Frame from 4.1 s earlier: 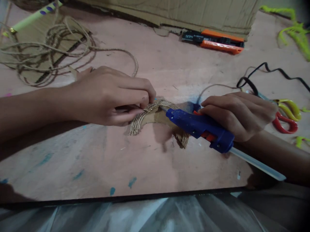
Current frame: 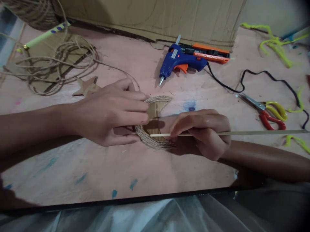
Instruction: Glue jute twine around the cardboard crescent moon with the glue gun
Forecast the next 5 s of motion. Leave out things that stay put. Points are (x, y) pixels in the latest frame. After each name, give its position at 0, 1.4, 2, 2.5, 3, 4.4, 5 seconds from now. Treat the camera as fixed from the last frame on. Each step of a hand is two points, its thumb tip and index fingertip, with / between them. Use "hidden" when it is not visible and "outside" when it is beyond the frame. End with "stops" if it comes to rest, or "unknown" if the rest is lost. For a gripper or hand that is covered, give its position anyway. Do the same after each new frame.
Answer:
long thin wooden stick: (225, 133) (218, 132) stops
left hand: (142, 134)/(140, 126) (144, 124)/(138, 125) (144, 125)/(138, 123) (146, 124)/(136, 121) (146, 124)/(135, 123) (137, 120)/(136, 119) (139, 122)/(139, 120)
right hand: (186, 128)/(174, 144) (183, 126)/(176, 141) (181, 126)/(175, 140) (178, 127)/(174, 142) (176, 129)/(171, 139) (176, 127)/(169, 137) (177, 126)/(170, 138)

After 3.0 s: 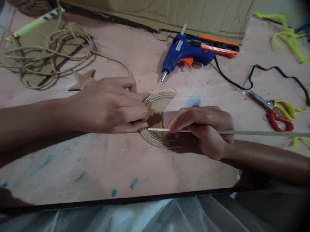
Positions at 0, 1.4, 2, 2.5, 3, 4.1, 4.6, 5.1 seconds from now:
cardboard crescent moon with twine edging: (154, 118) (154, 121) (154, 123) stops
long thin wooden stick: (225, 132) (225, 130) (225, 132) (225, 133) (226, 137) (227, 146) (228, 147) (229, 141)
loose jute twine strand: (127, 69) (128, 69) (127, 70) (125, 71) (124, 72) (123, 72) (123, 72) (116, 63)
left hand: (148, 122)/(136, 120) (138, 117)/(136, 116) (140, 120)/(139, 117) unknown
right hand: (179, 128)/(174, 139) (179, 126)/(172, 137) (181, 125)/(173, 138) (182, 126)/(173, 138) (180, 130)/(173, 142) (185, 139)/(179, 153) (189, 139)/(181, 155) unknown

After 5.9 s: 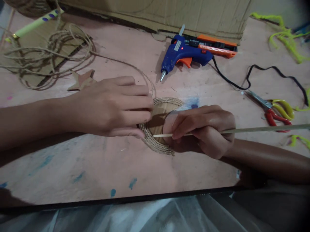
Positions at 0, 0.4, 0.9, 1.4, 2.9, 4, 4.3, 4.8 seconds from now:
long thin wooden stick: (229, 131) (228, 129) (229, 126) (227, 125) (227, 122) (227, 123) stops
right hand: (181, 128)/(181, 148) (177, 127)/(178, 144) (178, 125)/(178, 144) (178, 121)/(176, 140) (175, 121)/(176, 138) (178, 119)/(174, 135) stops

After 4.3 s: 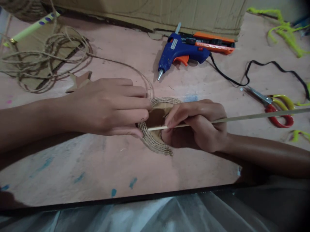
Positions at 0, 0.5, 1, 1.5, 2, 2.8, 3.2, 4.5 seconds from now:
long thin wooden stick: (225, 120) (227, 120) (231, 121) (228, 121) (230, 121) (231, 117) stops

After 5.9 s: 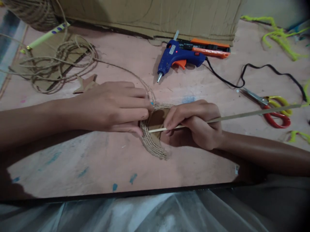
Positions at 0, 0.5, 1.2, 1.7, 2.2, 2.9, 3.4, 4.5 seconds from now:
long thin wooden stick: (223, 119) (223, 117) (224, 119) (224, 119) (232, 111) (231, 131) (229, 152) (196, 89)
loose jute twine strand: (135, 75) (135, 75) (135, 76) (136, 77) (133, 75) (130, 71) stops
left hand: (144, 133)/(136, 122) (145, 134)/(137, 123) (144, 135)/(137, 123) (144, 135)/(137, 122) (144, 136)/(140, 122) (153, 115)/(145, 116) (149, 109)/(142, 109) (141, 134)/(153, 109)
right hand: (174, 119)/(172, 137) (176, 118)/(173, 136) (173, 121)/(174, 139) (175, 121)/(173, 138) (186, 109)/(182, 124) (188, 114)/(173, 130) (184, 127)/(169, 121) (155, 129)/(150, 130)

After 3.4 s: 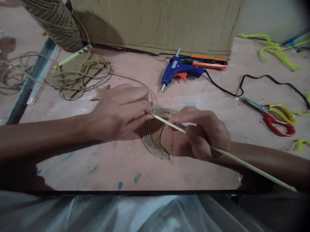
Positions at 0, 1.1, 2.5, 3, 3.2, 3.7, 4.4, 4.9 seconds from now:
long thin wooden stick: (220, 151) (193, 89) stops
left hand: (153, 115)/(147, 114) (145, 137)/(157, 114) (144, 138)/(167, 112) (145, 138)/(167, 112) (145, 137)/(165, 111) (146, 137)/(164, 114) (145, 138)/(166, 112) (146, 135)/(160, 112)
right hand: (184, 131)/(170, 124) (158, 132)/(154, 134) (161, 139)/(164, 142) (157, 143)/(162, 139) (153, 137)/(156, 138) (153, 139)/(156, 142) (166, 144)/(180, 134) (166, 132)/(178, 130)

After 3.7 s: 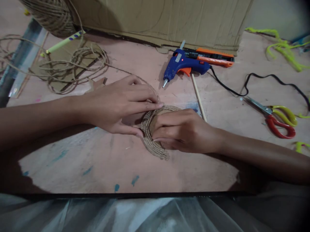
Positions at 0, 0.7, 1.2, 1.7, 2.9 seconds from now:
right hand: (152, 140)/(156, 142) (167, 146)/(182, 135) (167, 132)/(180, 131) (164, 137)/(177, 131) (164, 132)/(181, 129)

